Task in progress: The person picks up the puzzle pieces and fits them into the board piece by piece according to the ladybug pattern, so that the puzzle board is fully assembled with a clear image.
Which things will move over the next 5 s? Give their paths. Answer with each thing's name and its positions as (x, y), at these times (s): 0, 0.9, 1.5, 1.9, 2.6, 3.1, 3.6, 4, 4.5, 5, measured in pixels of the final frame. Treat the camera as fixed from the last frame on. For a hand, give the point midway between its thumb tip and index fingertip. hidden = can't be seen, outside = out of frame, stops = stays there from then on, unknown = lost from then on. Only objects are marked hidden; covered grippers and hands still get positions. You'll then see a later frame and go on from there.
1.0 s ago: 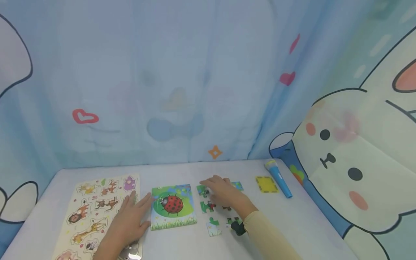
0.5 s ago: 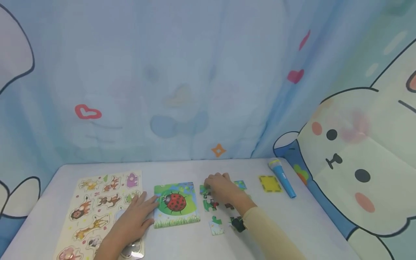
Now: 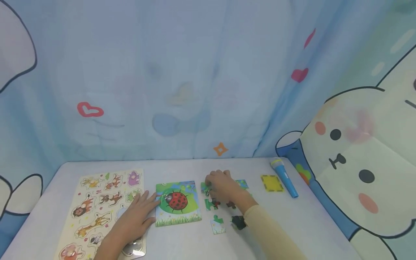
green and blue corner puzzle piece with antenna: (206, 188) (178, 190) (162, 189) stops
blue, green and red edge puzzle piece: hidden (224, 185) (224, 185) (224, 185) (224, 185) (224, 184) (223, 184) (216, 182) (195, 185) (181, 187)
right hand: (219, 187) (193, 187) (182, 190) (179, 191) (189, 187) (221, 180) (235, 183) (229, 182) (208, 183) (195, 186)

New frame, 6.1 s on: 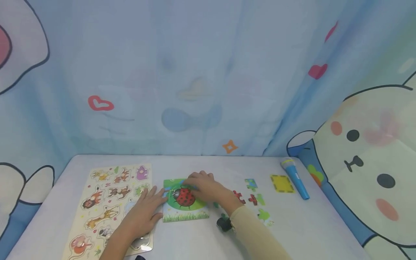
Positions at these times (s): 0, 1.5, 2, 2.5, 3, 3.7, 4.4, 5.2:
blue and green corner puzzle piece: (251, 183) (250, 183) (251, 183) (239, 181) (221, 183) (201, 185) (196, 184) (197, 183)
right hand: (199, 185) (260, 180) (261, 180) (250, 179) (236, 181) (213, 183) (208, 186) (231, 199)

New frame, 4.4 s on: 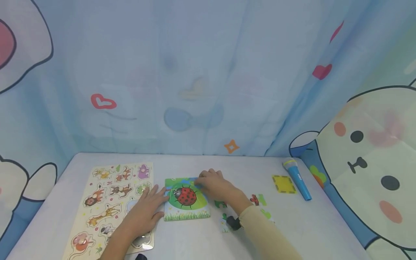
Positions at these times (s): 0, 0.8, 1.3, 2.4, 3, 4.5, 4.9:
green ladybug head puzzle piece: (220, 204) (221, 201) (221, 201) (181, 196) (174, 197) stops
right hand: (209, 186) (233, 199) (234, 201) (200, 197) (191, 197) (212, 193) (234, 192)

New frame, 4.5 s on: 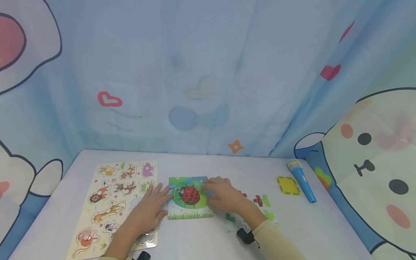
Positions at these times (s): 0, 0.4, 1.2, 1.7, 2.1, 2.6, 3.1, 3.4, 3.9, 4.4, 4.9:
red spotted puzzle piece: (243, 194) (243, 196) (243, 200) (237, 195) (230, 195) (213, 193) (191, 195) stops
right hand: (215, 192) (238, 192) (249, 199) (244, 194) (239, 192) (223, 190) (205, 194) (201, 196) (207, 192) (240, 188) (267, 195)

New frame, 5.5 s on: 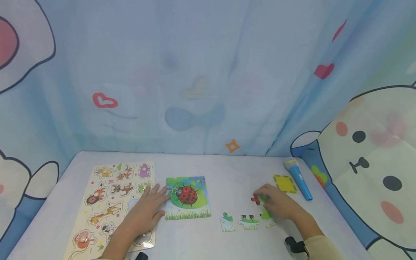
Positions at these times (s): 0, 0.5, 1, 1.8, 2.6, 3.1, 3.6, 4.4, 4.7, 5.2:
red and light green puzzle piece: (259, 199) (257, 195) (238, 193) (211, 191) (199, 194) stops
white and green grass corner puzzle piece: (228, 222) (228, 222) (228, 222) (228, 222) (228, 222) (228, 222) (228, 222) (224, 223) (218, 218) (199, 213)
right hand: (268, 197) (266, 192) (248, 192) (222, 190) (211, 194) (214, 195) (231, 206) (235, 220) (230, 216) (211, 211)

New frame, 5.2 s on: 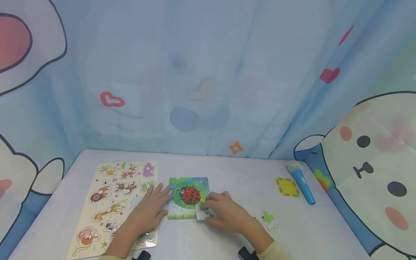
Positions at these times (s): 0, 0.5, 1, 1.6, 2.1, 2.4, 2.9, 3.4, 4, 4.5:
white and green grass corner puzzle piece: (202, 213) (184, 213) (175, 211) stops
grass puzzle piece with ladybug legs: (252, 222) (252, 222) (252, 222) (252, 222) (252, 222) (252, 223) (252, 223) (252, 224) (234, 217) (203, 210)
right hand: (214, 212) (198, 212) (191, 208) (191, 208) (206, 207) (221, 205) (245, 210) (258, 225) (244, 218) (216, 211)

